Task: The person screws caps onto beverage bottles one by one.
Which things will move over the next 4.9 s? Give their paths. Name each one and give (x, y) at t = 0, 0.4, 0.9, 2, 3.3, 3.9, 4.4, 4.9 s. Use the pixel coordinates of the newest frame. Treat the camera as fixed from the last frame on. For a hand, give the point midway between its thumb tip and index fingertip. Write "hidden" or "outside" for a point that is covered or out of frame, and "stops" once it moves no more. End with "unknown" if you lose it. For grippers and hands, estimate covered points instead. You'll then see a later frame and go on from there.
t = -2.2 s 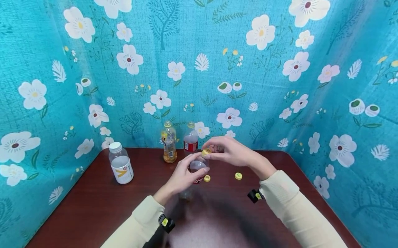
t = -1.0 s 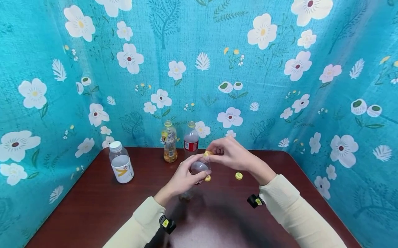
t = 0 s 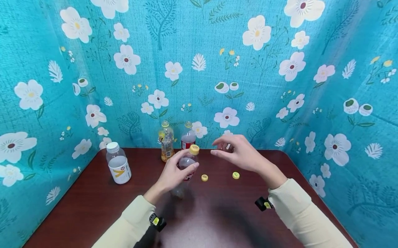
clear cola bottle with red label: (185, 173) (175, 164) (160, 155) (147, 147) stops
yellow bottle cap: (195, 149) (177, 138) (160, 131) (142, 124) stops
clear cola bottle with red label: (188, 143) (188, 143) (188, 143) (188, 143) (189, 145) (190, 146) (186, 151) (183, 158)
left hand: (199, 158) (184, 148) (167, 140) (148, 128) (193, 131) (198, 134) (195, 138) (194, 145)
right hand: (215, 151) (226, 151) (227, 165) (214, 176) (203, 179) (205, 180) (207, 179) (211, 176)

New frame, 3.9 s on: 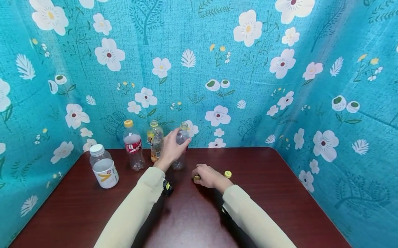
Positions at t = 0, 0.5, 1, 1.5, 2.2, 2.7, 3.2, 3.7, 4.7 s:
clear cola bottle with red label: (181, 147) (177, 153) (174, 160) (174, 164) (176, 169) (182, 173) stops
yellow bottle cap: (197, 178) (198, 177) (202, 174) (207, 158) (209, 148) (204, 146) (201, 150) (199, 153) (196, 153)
left hand: (189, 133) (186, 138) (184, 146) (186, 148) (189, 154) (198, 161) stops
right hand: (197, 180) (198, 179) (203, 176) (208, 161) (210, 150) (206, 148) (203, 153) (201, 155) (198, 156)

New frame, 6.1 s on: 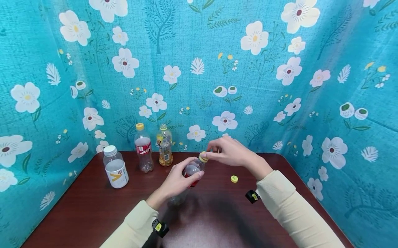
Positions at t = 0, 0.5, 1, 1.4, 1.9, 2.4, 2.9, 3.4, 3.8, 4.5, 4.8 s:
right hand: (208, 157) (208, 158) (207, 153) (211, 157) (205, 157) (213, 154) (205, 158) (206, 154) (203, 159) (202, 160) (201, 161)

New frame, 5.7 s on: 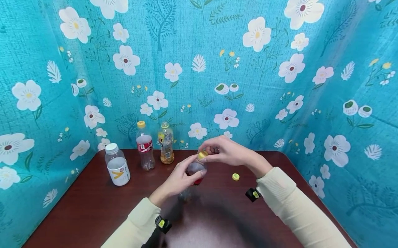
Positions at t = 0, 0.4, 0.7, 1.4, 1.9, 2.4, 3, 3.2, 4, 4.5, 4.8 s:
clear cola bottle with red label: (193, 176) (193, 175) (192, 176) (190, 174) (177, 170) (155, 164) (145, 161) stops
yellow bottle cap: (202, 156) (202, 153) (200, 155) (196, 151) (178, 147) (154, 142) (140, 137) stops
left hand: (209, 164) (209, 163) (206, 164) (204, 161) (186, 157) (162, 150) (148, 144) (146, 142) (183, 142) (177, 133) (174, 131)
right hand: (203, 159) (203, 157) (200, 160) (197, 154) (206, 155) (222, 164) (228, 171) (230, 172) (234, 174) stops

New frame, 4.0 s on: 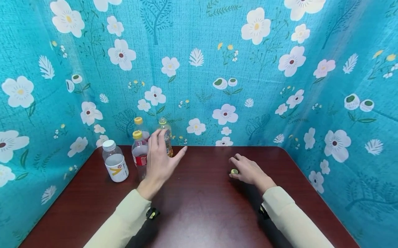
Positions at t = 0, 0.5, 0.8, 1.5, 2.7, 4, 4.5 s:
tea bottle with yellow label: (165, 139) (165, 139) (165, 139) (167, 139) (182, 148) (198, 163) (201, 165)
lemon-yellow bottle cap: (234, 172) (234, 172) (234, 172) (234, 174) (232, 165) (221, 142) (216, 141)
left hand: (180, 138) (175, 130) (172, 128) (169, 127) (186, 135) (208, 151) (211, 154)
right hand: (233, 170) (232, 170) (232, 171) (234, 177) (232, 168) (222, 143) (217, 141)

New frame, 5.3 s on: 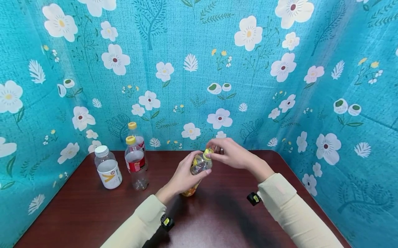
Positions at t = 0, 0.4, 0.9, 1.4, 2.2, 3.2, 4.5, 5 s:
right hand: (208, 154) (210, 155) (211, 156) (211, 158) (214, 160) (217, 159) (213, 160) (213, 161)

